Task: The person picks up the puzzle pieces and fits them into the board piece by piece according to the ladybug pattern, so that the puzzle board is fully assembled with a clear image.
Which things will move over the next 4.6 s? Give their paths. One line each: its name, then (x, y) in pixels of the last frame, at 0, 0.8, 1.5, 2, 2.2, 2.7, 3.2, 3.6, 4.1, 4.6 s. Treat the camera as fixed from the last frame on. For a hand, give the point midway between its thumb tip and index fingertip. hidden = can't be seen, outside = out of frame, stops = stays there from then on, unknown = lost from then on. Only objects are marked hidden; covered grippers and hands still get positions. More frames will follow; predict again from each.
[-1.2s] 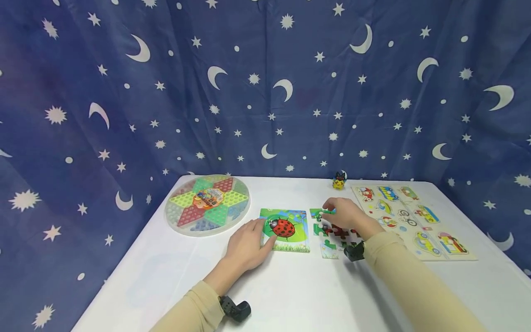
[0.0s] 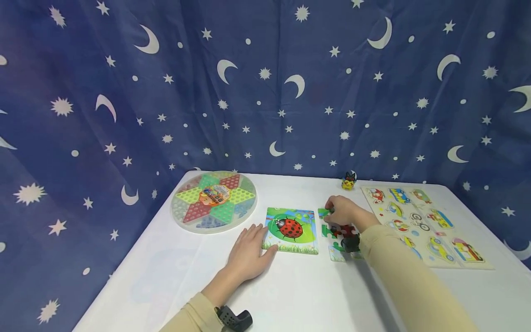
green corner puzzle piece: (324, 213) (325, 211) (316, 209) (306, 210) (302, 211) (298, 210) (293, 211) (288, 212) (281, 212) (278, 212)
right hand: (324, 215) (324, 210) (315, 207) (306, 209) (302, 210) (300, 209) (293, 211) (289, 212) (282, 213) (280, 213)

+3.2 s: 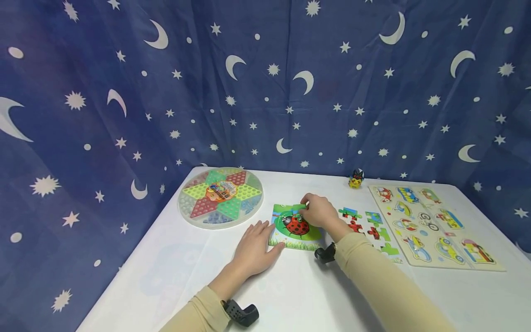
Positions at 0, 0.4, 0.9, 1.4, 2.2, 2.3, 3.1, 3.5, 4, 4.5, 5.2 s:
green corner puzzle piece: (300, 208) (294, 209) (287, 209) (284, 209) stops
right hand: (300, 208) (295, 209) (289, 211) (286, 210) (288, 212) (288, 212) (288, 212) (296, 205) (321, 204) (340, 208) (347, 214)

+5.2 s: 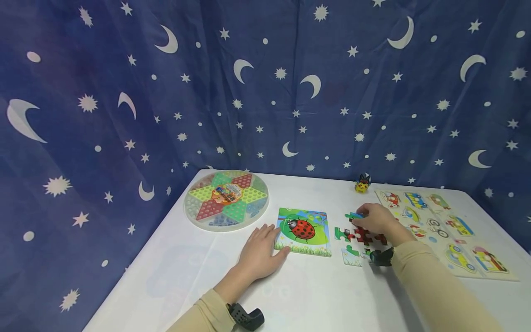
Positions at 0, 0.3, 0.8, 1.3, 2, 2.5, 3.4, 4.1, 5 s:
blue and green edge puzzle piece: (354, 217) (354, 216) (354, 216) (353, 215) (351, 212) (345, 208) (326, 212) (316, 213) (307, 214)
right hand: (354, 218) (355, 219) (355, 219) (354, 218) (351, 214) (344, 210) (326, 212) (317, 214) (309, 215)

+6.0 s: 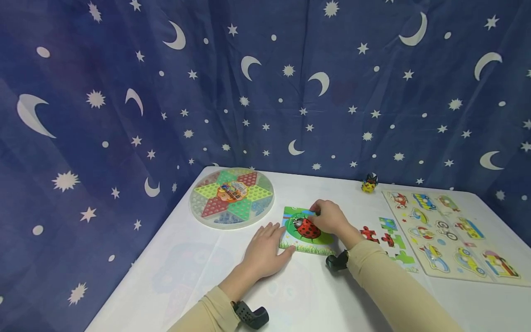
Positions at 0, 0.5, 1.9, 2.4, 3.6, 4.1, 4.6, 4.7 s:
right hand: (309, 214) (310, 216) (347, 218) (363, 219) (385, 224) (383, 224) (379, 221) (379, 220)

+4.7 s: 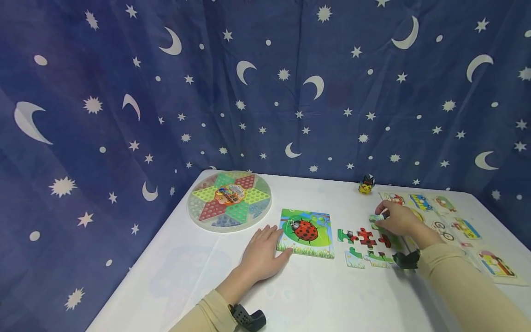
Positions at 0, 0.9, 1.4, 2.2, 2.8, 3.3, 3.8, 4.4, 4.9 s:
blue leafy corner puzzle piece: (376, 219) (363, 217) (350, 216) (337, 217) (328, 217) (325, 218) (319, 218) stops
right hand: (376, 221) (362, 214) (349, 212) (334, 212) (327, 213) (325, 214) (321, 216) stops

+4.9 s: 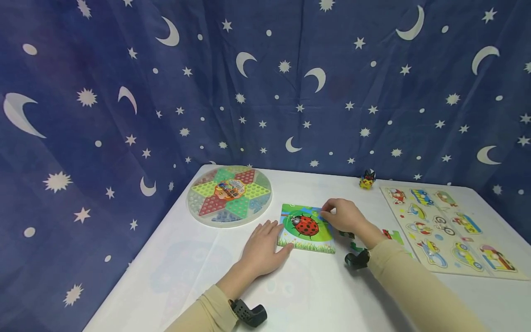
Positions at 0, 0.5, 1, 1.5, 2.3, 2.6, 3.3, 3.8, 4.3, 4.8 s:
green puzzle piece with ladybug head: (346, 233) (346, 233) (346, 233) (347, 229) (347, 229) (347, 229) (333, 232) (321, 230) (310, 231) (299, 228)
right hand: (321, 213) (332, 217) (340, 222) (346, 230) (350, 232) (351, 229) (338, 227) (324, 227) (314, 227) (307, 226)

